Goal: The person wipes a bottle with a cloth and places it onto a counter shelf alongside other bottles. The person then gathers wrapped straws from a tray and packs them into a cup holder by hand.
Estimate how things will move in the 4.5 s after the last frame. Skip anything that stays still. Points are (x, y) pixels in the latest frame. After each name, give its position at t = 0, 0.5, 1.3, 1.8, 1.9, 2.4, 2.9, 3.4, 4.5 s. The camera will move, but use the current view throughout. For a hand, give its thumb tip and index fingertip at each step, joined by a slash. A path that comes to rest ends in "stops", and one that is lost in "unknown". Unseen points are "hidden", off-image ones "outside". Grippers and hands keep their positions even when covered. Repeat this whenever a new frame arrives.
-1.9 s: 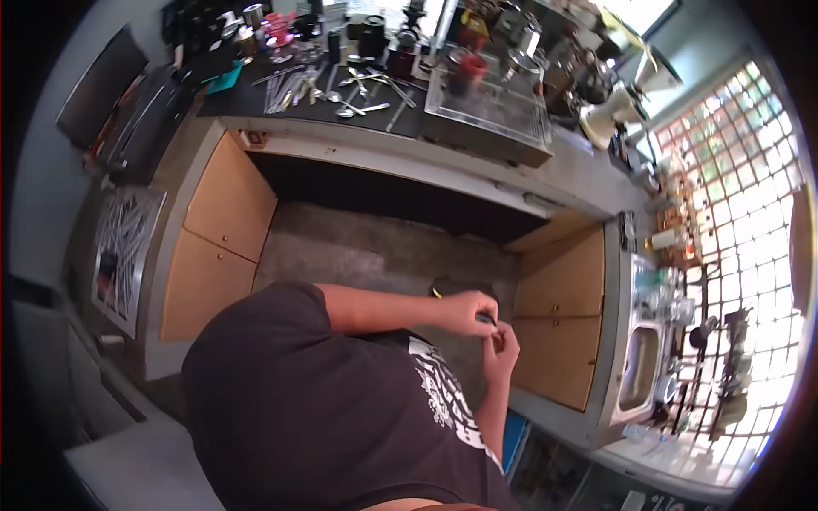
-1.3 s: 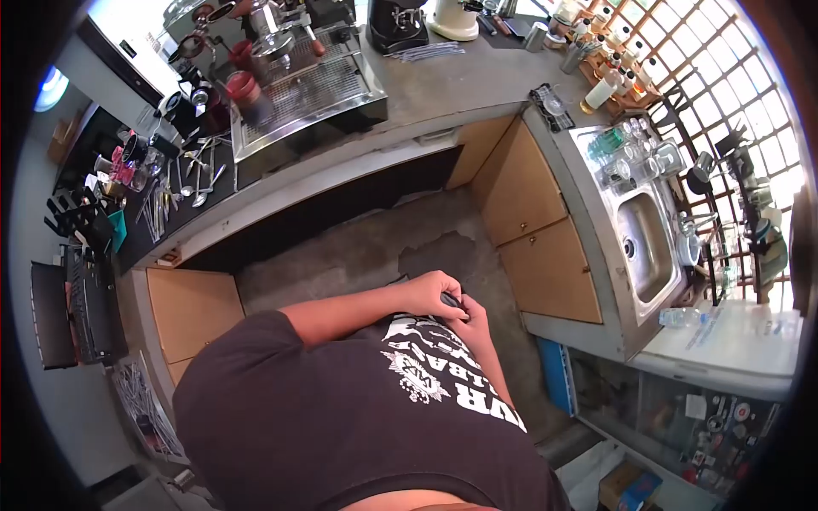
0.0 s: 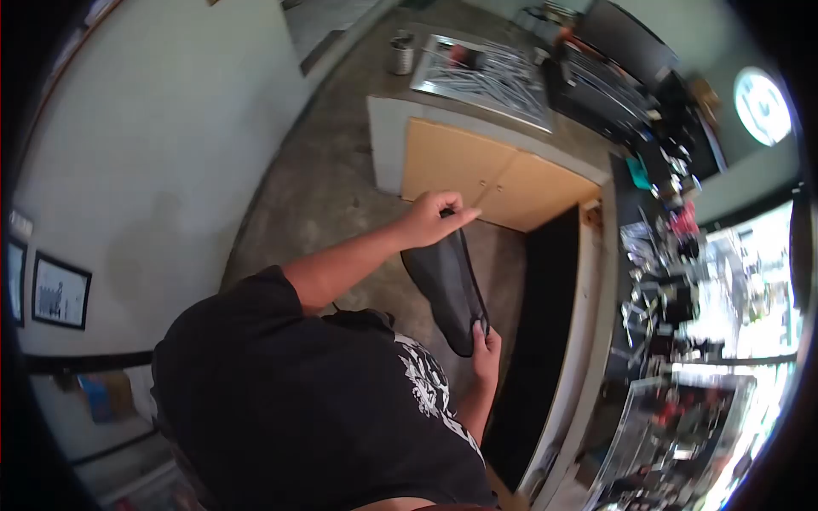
grey and yellow cloth: (447, 284) (384, 171) (306, 60) (317, 10) (327, 4) outside outside outside outside
dark cup with red rim: (467, 57) (467, 57) (467, 57) (467, 57) (467, 57) (467, 57) (469, 50) outside outside
left hand: (474, 216)/(454, 223) (357, 124)/(345, 141) (268, 56)/(272, 60) (301, 1)/(315, 1) outside outside outside outside outside
right hand: (475, 326)/(469, 336) (451, 178)/(448, 182) (338, 44)/(339, 57) (339, 14)/(344, 19) (345, 9)/(349, 13) (475, 64)/(479, 57) (469, 57)/(475, 50) outside outside

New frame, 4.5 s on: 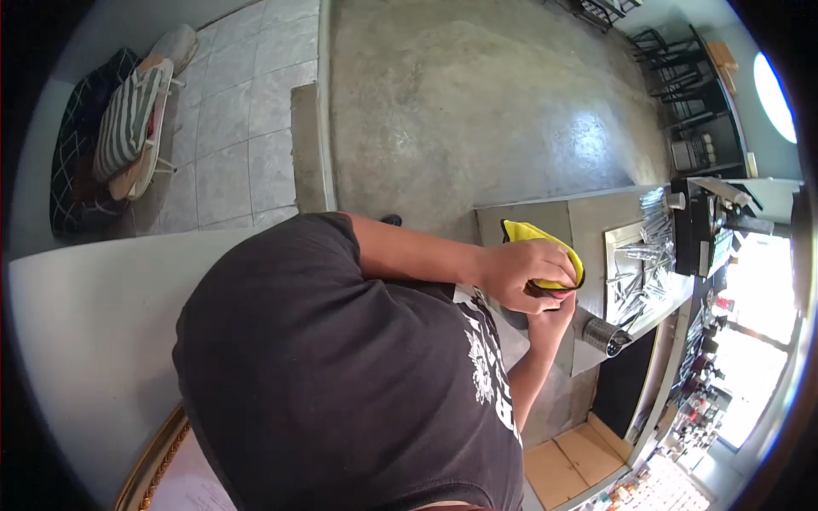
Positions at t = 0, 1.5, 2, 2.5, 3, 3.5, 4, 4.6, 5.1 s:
grey and yellow cloth: (543, 249) (632, 280) (654, 226) (666, 231) (611, 223) (608, 231) stops
dark cup with red rim: (552, 294) (591, 295) (632, 242) (639, 245) (624, 265) (639, 281) (637, 264) stops
left hand: (554, 298)/(570, 289) (623, 277)/(631, 282) (655, 215)/(653, 233) (663, 226)/(661, 232) (613, 208)/(609, 203) (596, 224)/(601, 218) (595, 223)/(601, 219) (599, 228)/(601, 222) (638, 207)/(633, 200)
right hand: (525, 289)/(557, 266) (605, 294)/(601, 285) (644, 237)/(639, 239) (653, 239)/(643, 243) (635, 258)/(632, 261) (647, 270)/(651, 284) (641, 255)/(650, 272) (640, 255)/(649, 274) (601, 254)/(614, 263)

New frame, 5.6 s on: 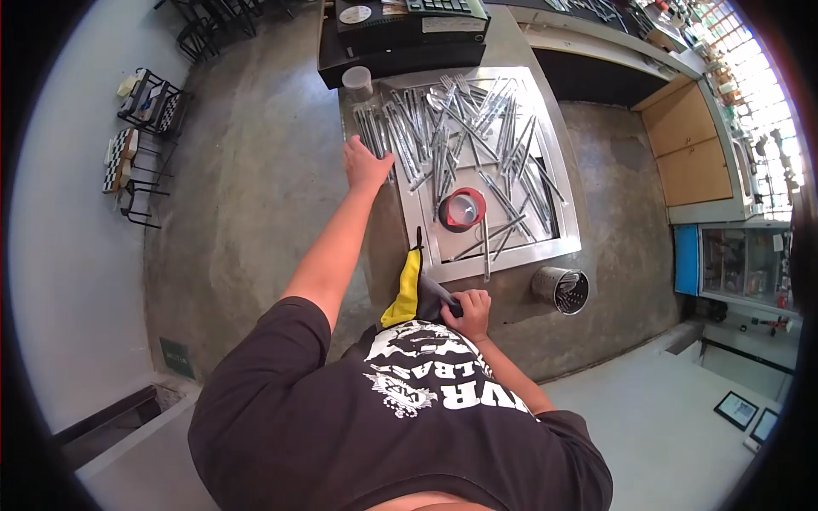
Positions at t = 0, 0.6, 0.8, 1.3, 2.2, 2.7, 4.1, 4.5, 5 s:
grey and yellow cloth: (417, 294) (424, 294) (424, 294) (424, 294) (433, 271) stops
dark cup with red rim: (461, 210) (463, 211) (472, 193) (494, 176) stops
perforated metal utensil holder: (561, 289) (561, 289) (561, 289) (561, 289) (561, 289) (565, 291) (568, 86) (520, 32) (504, 31)
bunch of wrapped straws: (372, 135) (375, 132) (368, 136) (372, 138) (367, 145) (391, 153) (387, 161) stops
left hand: (386, 153)/(357, 138) (378, 160)/(364, 160) (377, 167)/(366, 163) (379, 162)/(366, 162) (388, 168)/(370, 164) (394, 180)/(380, 168) (397, 190)/(366, 173) stops
right hand: (446, 304)/(454, 298) (444, 227)/(481, 199) (456, 208)/(485, 188) (475, 201)/(511, 185) (453, 290)/(467, 284) (540, 304)/(585, 300) (557, 100)/(566, 89) (512, 44)/(525, 35) (512, 60)/(530, 49)

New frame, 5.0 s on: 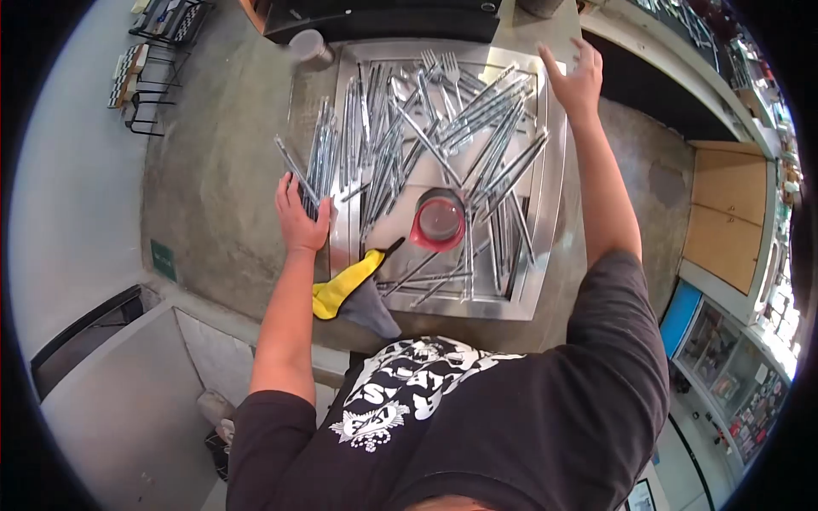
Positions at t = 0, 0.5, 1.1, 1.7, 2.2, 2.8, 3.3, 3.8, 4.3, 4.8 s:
bunch of wrapped straws: (506, 240) (506, 240) (495, 270) (484, 289) (458, 309) (434, 276) (539, 272) (511, 157) (531, 156) (496, 114)
right hand: (539, 51)/(573, 43) (471, 239)/(514, 217) (485, 241)/(498, 242) (463, 306)/(486, 310) (468, 311)/(459, 285) (449, 286)/(445, 260) (527, 247)/(536, 242) (480, 156)/(526, 166) (522, 153)/(541, 162) (502, 132)/(476, 92)

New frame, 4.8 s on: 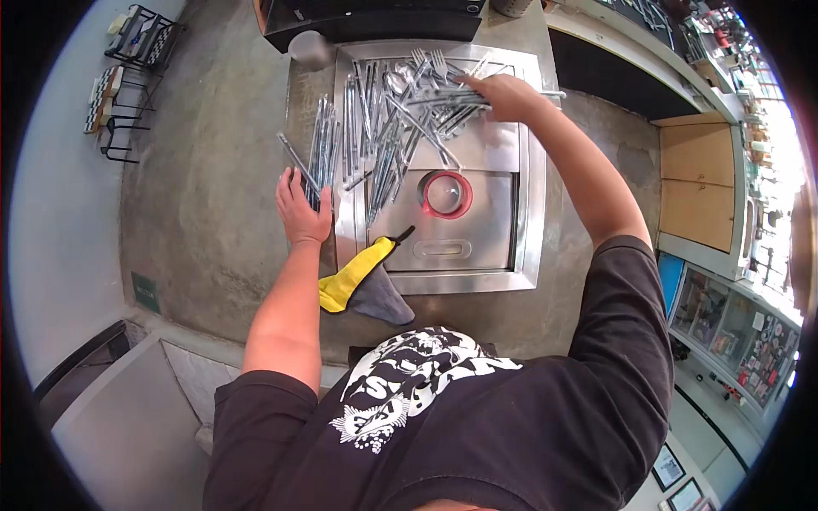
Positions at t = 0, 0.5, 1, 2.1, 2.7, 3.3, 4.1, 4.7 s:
bunch of wrapped straws: (322, 147) (322, 147) (322, 147) (322, 147) (322, 147) (324, 130) (386, 93) (376, 92)
bunch of wrapped straws: (486, 97) (483, 70) (471, 75) (494, 87) (523, 102) (524, 246) (523, 241) (508, 237)
left hand: (326, 189)/(297, 170) (326, 189)/(297, 170) (325, 188)/(297, 169) (328, 189)/(297, 169) (331, 193)/(307, 177) (325, 161)/(308, 157) (397, 123)/(339, 100) (386, 119)/(364, 120)
right hand: (491, 114)/(465, 82) (484, 83)/(484, 62) (482, 105)/(475, 63) (495, 94)/(493, 76) (532, 130)/(543, 122) (505, 256)/(502, 254) (507, 250)/(503, 246) (491, 248)/(490, 248)

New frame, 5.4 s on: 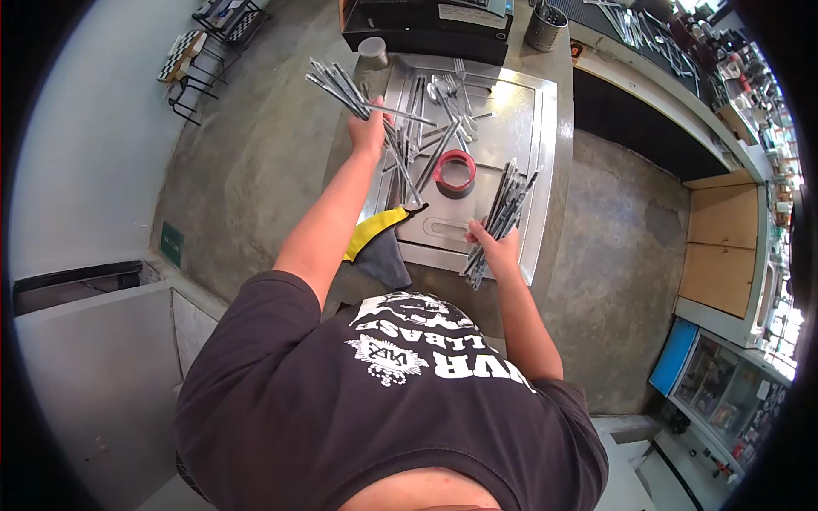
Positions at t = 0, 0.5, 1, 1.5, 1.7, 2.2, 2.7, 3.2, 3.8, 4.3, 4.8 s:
bunch of wrapped straws: (358, 107) (400, 117) (387, 119) (350, 173) (352, 182) (364, 206) (412, 222) (417, 230) (432, 239) (470, 254) (524, 234)
bunch of wrapped straws: (500, 220) (461, 161) (481, 196) (452, 239) (427, 226) (421, 234) (439, 225) (454, 236) (449, 247) (484, 260) (532, 240)
left hand: (382, 98)/(382, 105) (414, 129)/(407, 127) (399, 126)/(393, 127) (375, 169)/(375, 183) (375, 186)/(372, 198) (384, 217)/(382, 229) (423, 248)/(415, 237) (434, 250)/(427, 241) (424, 260)/(422, 229) (451, 298)/(421, 237) (513, 293)/(512, 217)
right hand: (472, 220)/(480, 229) (437, 191)/(445, 187) (462, 217)/(471, 199) (448, 260)/(456, 238) (426, 248)/(435, 238) (422, 257)/(435, 247) (427, 248)/(435, 242) (435, 258)/(437, 252) (428, 264)/(420, 249) (451, 277)/(451, 257) (497, 264)/(501, 246)

